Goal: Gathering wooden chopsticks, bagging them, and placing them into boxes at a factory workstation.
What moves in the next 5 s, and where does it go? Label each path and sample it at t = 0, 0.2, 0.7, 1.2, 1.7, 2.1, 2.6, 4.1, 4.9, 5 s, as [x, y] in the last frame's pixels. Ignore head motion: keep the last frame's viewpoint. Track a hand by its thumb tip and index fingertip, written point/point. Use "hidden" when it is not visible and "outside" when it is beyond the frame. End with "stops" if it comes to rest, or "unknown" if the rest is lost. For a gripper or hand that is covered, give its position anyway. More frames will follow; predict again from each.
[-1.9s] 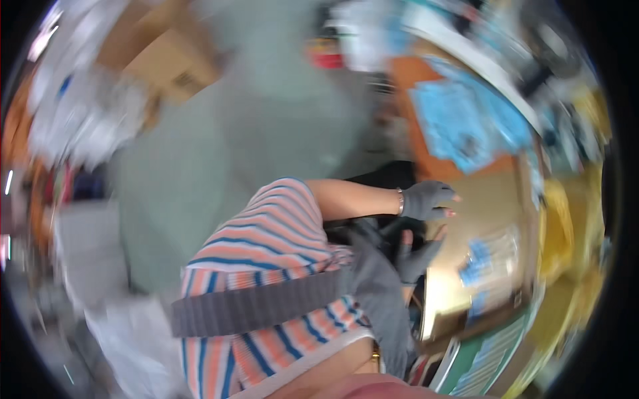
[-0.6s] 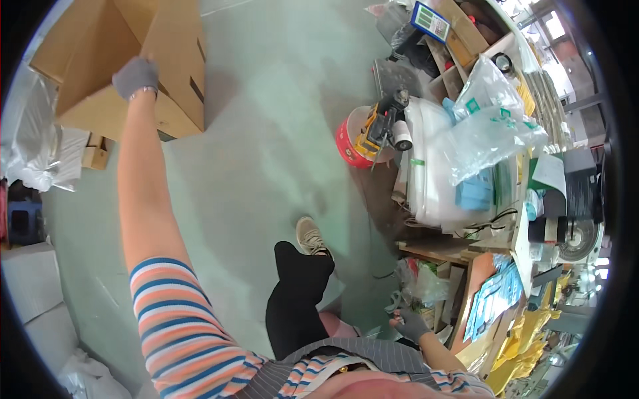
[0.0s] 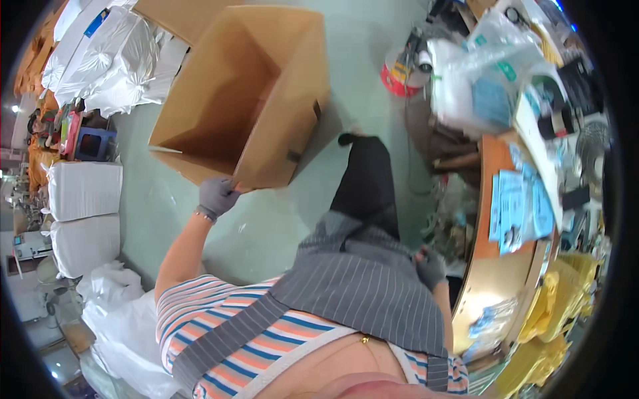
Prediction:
large open cardboard box: [245, 100] [262, 156] [347, 157] [395, 133] [443, 149] stops
bundle of wrapped chopsticks: [491, 321] [491, 321] [491, 321] [491, 321] [491, 321] [488, 320] [513, 317] [469, 316] [458, 319] [454, 316]
blue panda-print plastic bag: [524, 207] [524, 207] [524, 207] [524, 207] [524, 207] [524, 207] [524, 207] [524, 207] [503, 250] [499, 255]
left hand: [234, 185]/[227, 191] [248, 209]/[244, 197] [382, 166]/[379, 159] [406, 129]/[409, 113] [494, 264]/[505, 252] [496, 323]/[501, 299] [509, 325]/[519, 312] [492, 201]/[498, 204] [477, 269]/[480, 259] [473, 273]/[477, 264]
right hand: [416, 255]/[424, 246] [414, 249]/[422, 237] [434, 300]/[443, 292] [438, 329]/[444, 324] outside [491, 340]/[483, 350] [514, 322]/[514, 317] [499, 311]/[491, 309] [493, 313]/[492, 300] [492, 310]/[491, 294]

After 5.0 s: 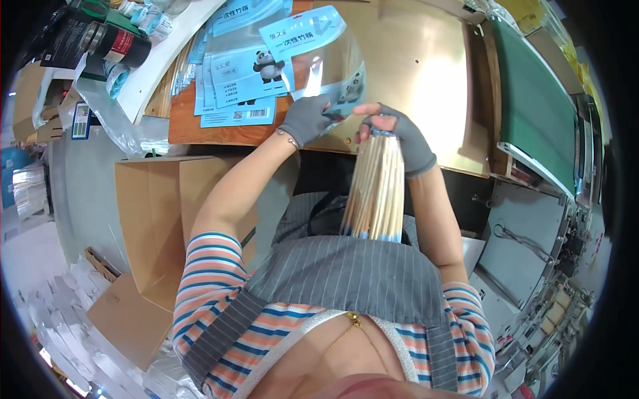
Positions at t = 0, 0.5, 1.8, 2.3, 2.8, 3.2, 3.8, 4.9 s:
bundle of wrapped chopsticks: [376, 186] [373, 188] outside [391, 44] stops
blue panda-print plastic bag: [321, 62] [320, 73] [357, 20] [391, 44] stops
left hand: [337, 117]/[328, 108] [351, 112]/[344, 111] outside [365, 181]/[360, 174] [536, 288]/[533, 278] unknown
right hand: [377, 117]/[355, 113] [374, 127]/[359, 114] [454, 18]/[454, 9] [493, 258]/[497, 234] unknown

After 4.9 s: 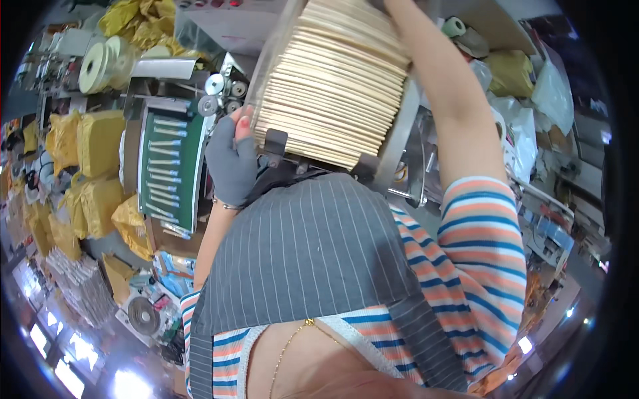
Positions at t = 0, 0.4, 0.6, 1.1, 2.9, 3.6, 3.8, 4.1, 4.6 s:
pile of bare wooden chopsticks: [334, 85] [337, 65] [335, 57] [332, 86] [321, 83] [333, 82] [334, 68] [335, 66] [342, 59]
pair of bare wooden chopsticks: hidden hidden hidden hidden [355, 74] [196, 23] [206, 107] [227, 115] [229, 124]
left hand: [238, 126]/[240, 114] [279, 130]/[250, 88] [281, 132]/[251, 91] [266, 132]/[242, 99] [329, 69]/[331, 61] [205, 58]/[223, 61] [219, 123]/[224, 121] [236, 128]/[234, 131] [237, 127]/[236, 130]
right hand: outside [304, 77]/[331, 33] [314, 93]/[332, 47] outside outside outside [340, 71]/[334, 9] [347, 45]/outside [300, 125]/[325, 76]

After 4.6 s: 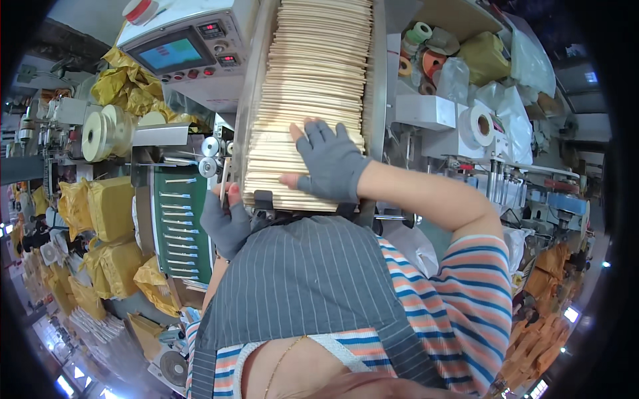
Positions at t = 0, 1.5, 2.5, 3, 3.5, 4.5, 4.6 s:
pile of bare wooden chopsticks: [312, 108] [310, 115] [315, 125] [314, 111] [311, 105] [316, 125] [318, 124]
pair of bare wooden chopsticks: [225, 185] [226, 186] [221, 190] [224, 184] [222, 183] [220, 202] [220, 199]
right hand: [286, 176]/[302, 125] [283, 144]/[300, 104] [290, 49]/[301, 48] [298, 87]/[297, 45] [296, 208]/[290, 135] [311, 15]/outside [299, 13]/outside

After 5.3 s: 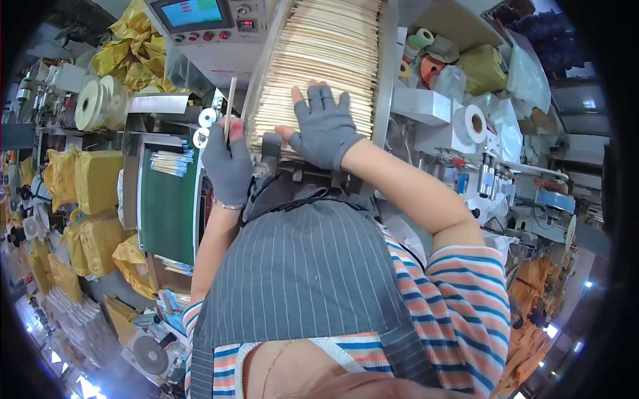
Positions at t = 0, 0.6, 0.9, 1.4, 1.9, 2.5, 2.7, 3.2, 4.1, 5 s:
pile of bare wooden chopsticks: [321, 75] [317, 93] [317, 93] hidden hidden hidden hidden hidden hidden hidden
pair of bare wooden chopsticks: [230, 112] [233, 246] [240, 265] [232, 321] [145, 285] hidden hidden hidden hidden hidden
bundle of wrapped chopsticks: hidden [175, 264] [175, 264] [175, 264] [178, 261] [183, 263] [184, 275] [191, 297] [225, 312] [232, 312]
left hand: [234, 126]/[236, 125] [243, 261]/[261, 258] [247, 281]/[254, 273] [240, 325]/[242, 318] [153, 293]/[156, 291] [179, 270]/[186, 268] [177, 272]/[179, 270] [202, 296]/[187, 290] [206, 321]/[205, 324] [209, 320]/[208, 319]
right hand: [283, 125]/[302, 83] [232, 246]/[234, 247] [222, 252]/[229, 252] [220, 299]/[222, 296] [182, 267]/[169, 256] [181, 266]/[176, 249] [178, 274]/[177, 268] [197, 308]/[180, 297] [209, 313]/[211, 310] [217, 318]/[210, 315]

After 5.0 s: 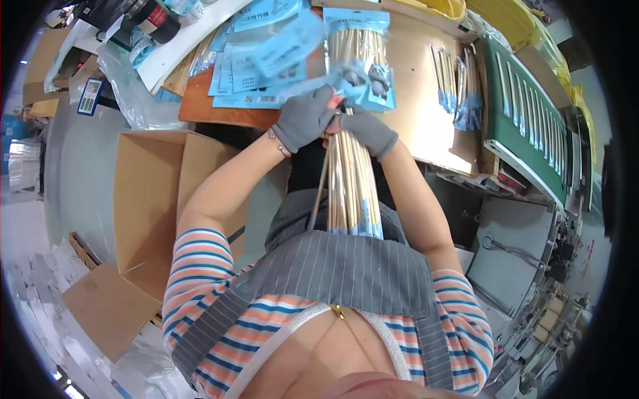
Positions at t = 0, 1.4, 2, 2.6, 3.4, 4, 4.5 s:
bundle of wrapped chopsticks: [349, 182] hidden [359, 51] [346, 157] [172, 208] hidden hidden
blue panda-print plastic bag: [305, 65] [373, 22] [360, 58] [358, 147] [182, 207] hidden hidden
left hand: [331, 97]/[324, 93] outside [342, 68]/[322, 48] [344, 182]/[342, 172] [172, 217]/[178, 212] [142, 168]/[145, 160] [380, 107]/[374, 83]

